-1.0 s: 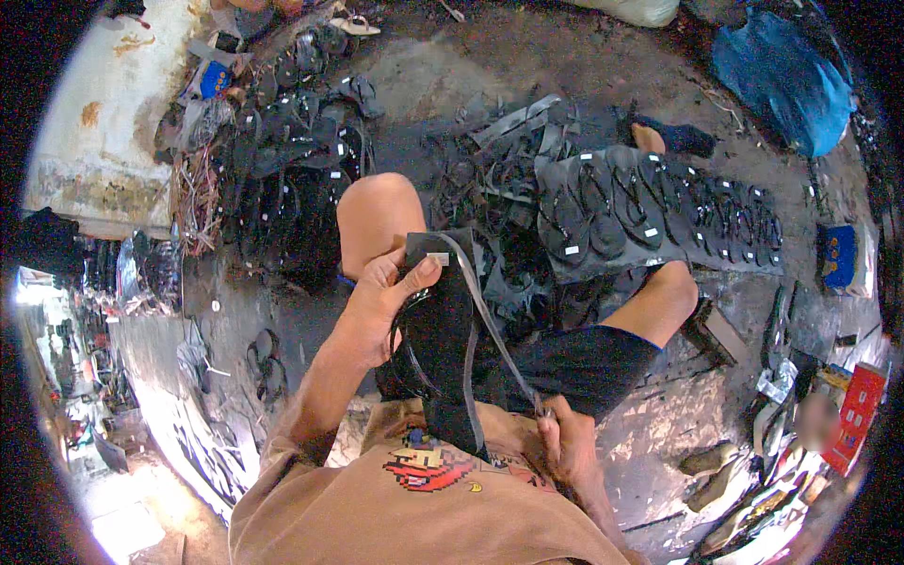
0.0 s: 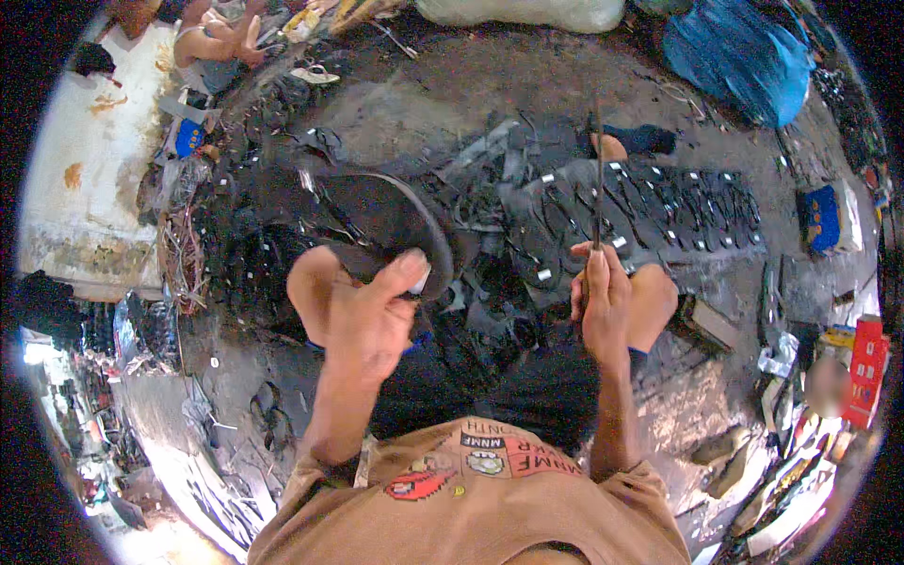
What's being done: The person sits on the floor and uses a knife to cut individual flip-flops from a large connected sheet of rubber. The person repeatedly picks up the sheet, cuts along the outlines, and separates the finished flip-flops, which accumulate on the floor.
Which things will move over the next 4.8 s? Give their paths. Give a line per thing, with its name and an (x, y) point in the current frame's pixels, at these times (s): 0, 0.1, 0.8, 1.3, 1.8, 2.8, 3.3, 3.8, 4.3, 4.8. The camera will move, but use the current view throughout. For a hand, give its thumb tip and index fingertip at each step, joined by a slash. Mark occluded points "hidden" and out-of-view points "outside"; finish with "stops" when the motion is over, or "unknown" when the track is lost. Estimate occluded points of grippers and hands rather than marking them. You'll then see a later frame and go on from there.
long knife: (599, 212) (580, 295) (472, 271) (480, 287) (427, 279) (471, 252) (446, 313) (389, 281) (519, 236) (476, 295)
black flip-flop: (379, 226) (400, 218) (412, 270) (411, 296) (415, 303) (410, 375) (426, 374) (424, 370) (411, 214) (424, 290)
left hand: (405, 252)/(396, 232) (433, 250)/(423, 231) (470, 327)/(449, 292) (428, 325)/(412, 308) (432, 338)/(418, 321) (376, 281)/(389, 260) (406, 297)/(415, 280) (432, 316)/(430, 287) (436, 212)/(441, 203) (453, 325)/(443, 295)
right hand: (597, 252)/(576, 248) (587, 324)/(569, 311) (524, 344)/(535, 341) (507, 346)/(506, 354) (475, 342)/(481, 341) (499, 341)/(495, 315) (499, 371)/(510, 366) (461, 281)/(459, 261) (521, 287)/(514, 281) (542, 370)/(549, 362)

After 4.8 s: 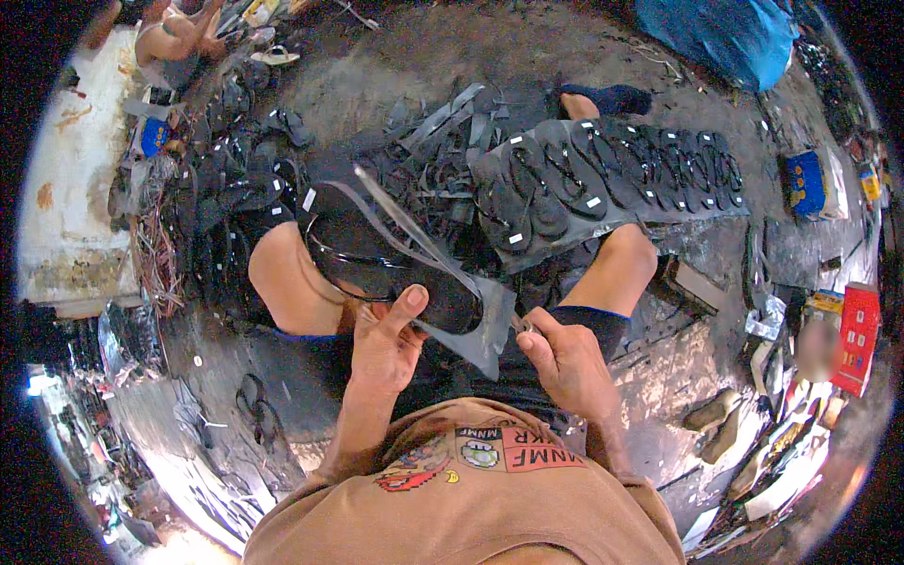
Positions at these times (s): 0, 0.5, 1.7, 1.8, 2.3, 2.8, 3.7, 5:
long knife: (445, 263) (745, 281) (474, 179) (476, 169) (454, 168) (451, 132) (493, 257) (359, 261)
black flip-flop: (388, 261) (195, 229) hidden hidden hidden hidden hidden hidden
black flip-flop: (503, 206) (503, 206) (478, 170) (477, 167) (477, 172) (359, 249) (353, 358) (400, 362)
left hand: (420, 296)/(409, 265) (332, 187)/(349, 184) (475, 195)/(474, 209) (474, 191)/(474, 206) (474, 199)/(472, 214) (364, 327)/(356, 305) (332, 249)/(361, 257) (434, 310)/(441, 286)
right hand: (519, 339)/(527, 329) (708, 329)/(676, 315) (489, 259)/(504, 261) (488, 252)/(504, 251) (477, 256)/(482, 244) (420, 158)/(412, 188) (496, 291)/(483, 284) (446, 270)/(434, 230)

